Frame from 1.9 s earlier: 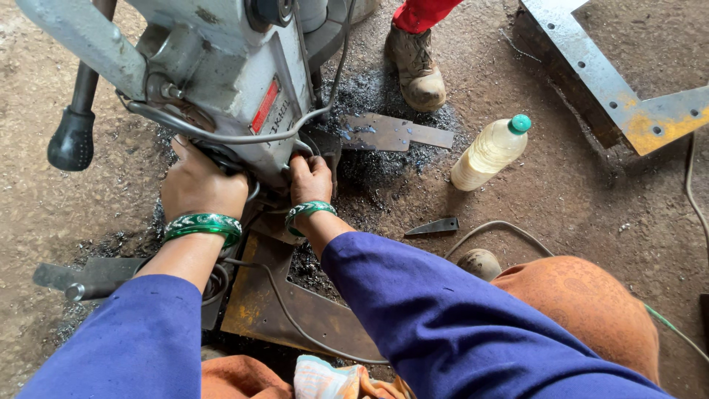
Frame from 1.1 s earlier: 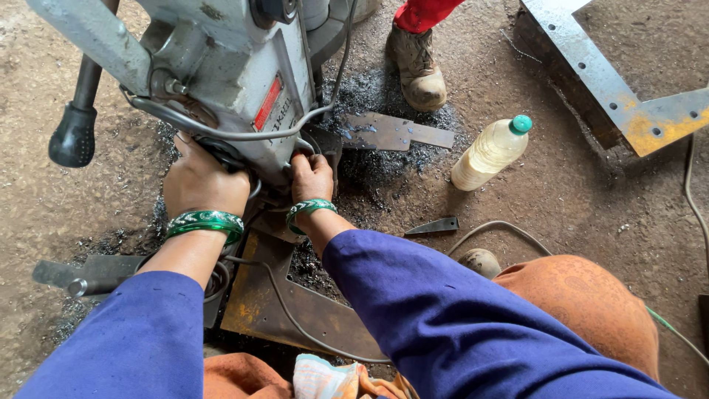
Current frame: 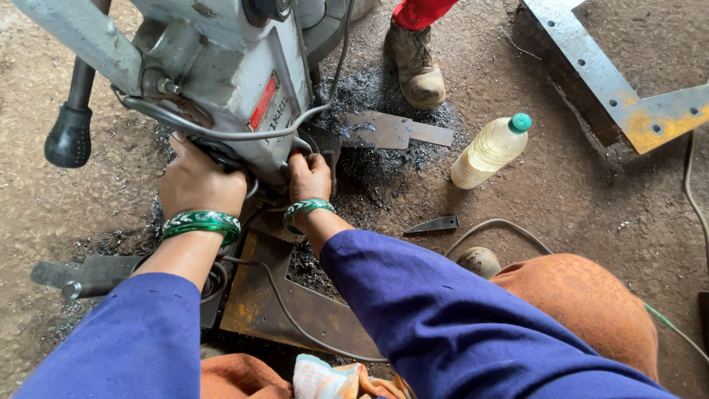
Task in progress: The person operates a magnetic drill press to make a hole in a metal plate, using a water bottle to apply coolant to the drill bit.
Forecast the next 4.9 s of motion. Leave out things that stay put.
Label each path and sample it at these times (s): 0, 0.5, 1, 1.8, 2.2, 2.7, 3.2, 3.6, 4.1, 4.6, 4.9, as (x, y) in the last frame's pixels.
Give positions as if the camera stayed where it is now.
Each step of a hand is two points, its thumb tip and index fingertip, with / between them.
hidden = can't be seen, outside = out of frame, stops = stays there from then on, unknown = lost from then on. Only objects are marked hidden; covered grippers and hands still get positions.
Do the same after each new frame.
plastic bottle with green cap: (490, 152) (490, 152) (490, 152) (490, 152) (490, 152) (490, 152) (480, 134) (414, 160) (398, 147) (405, 141) (404, 143)
left hand: (233, 168)/(185, 144) (235, 169)/(185, 145) (233, 168)/(184, 145) (234, 170)/(186, 144) (235, 170)/(176, 139) (229, 172)/(168, 145) (232, 171)/(180, 142) stops
right hand: (296, 155)/(294, 157) (296, 154)/(294, 158) (295, 154)/(294, 157) (297, 156)/(297, 161) (301, 152)/(304, 159) (464, 183)/(492, 185) (457, 142)/(497, 122) (416, 178)/(419, 143) (403, 163)/(403, 124) (410, 155)/(414, 119) (412, 156)/(414, 122)

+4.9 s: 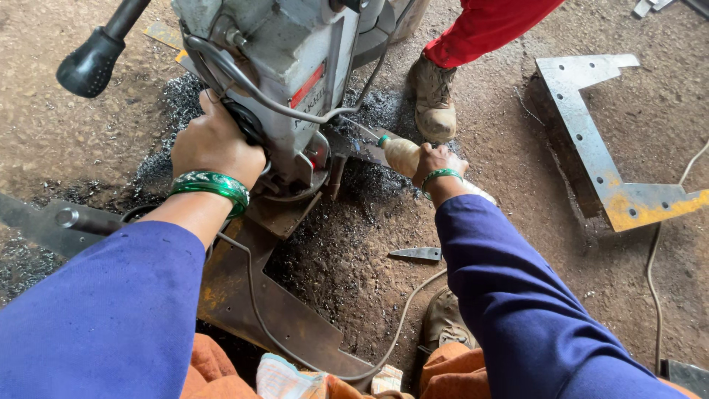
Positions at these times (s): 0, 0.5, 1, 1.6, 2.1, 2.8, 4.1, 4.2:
plastic bottle with green cap: (422, 166) (426, 176) (549, 185) (543, 202) (565, 204) stops
left hand: (243, 143)/(210, 107) (242, 141)/(207, 103) (238, 142)/(197, 110) (244, 141)/(196, 102) (241, 143)/(197, 104) (238, 149)/(207, 121) (244, 146)/(207, 111) (244, 145)/(206, 110)
right hand: (417, 182)/(426, 151) (413, 183)/(433, 157) (526, 179)/(575, 191) (521, 192)/(550, 206) (360, 149)/(343, 161) (299, 169)/(302, 174) (296, 152)/(300, 160) (297, 151)/(302, 158)

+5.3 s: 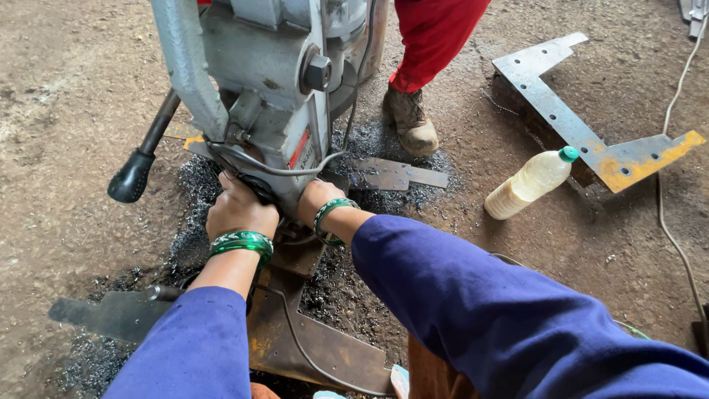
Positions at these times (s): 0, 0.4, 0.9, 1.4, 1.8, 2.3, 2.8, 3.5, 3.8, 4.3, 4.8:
right hand: (304, 203)/(312, 201) (315, 205)/(322, 204) (317, 196)/(320, 200) (313, 196)/(315, 202) (314, 208)/(315, 206) stops

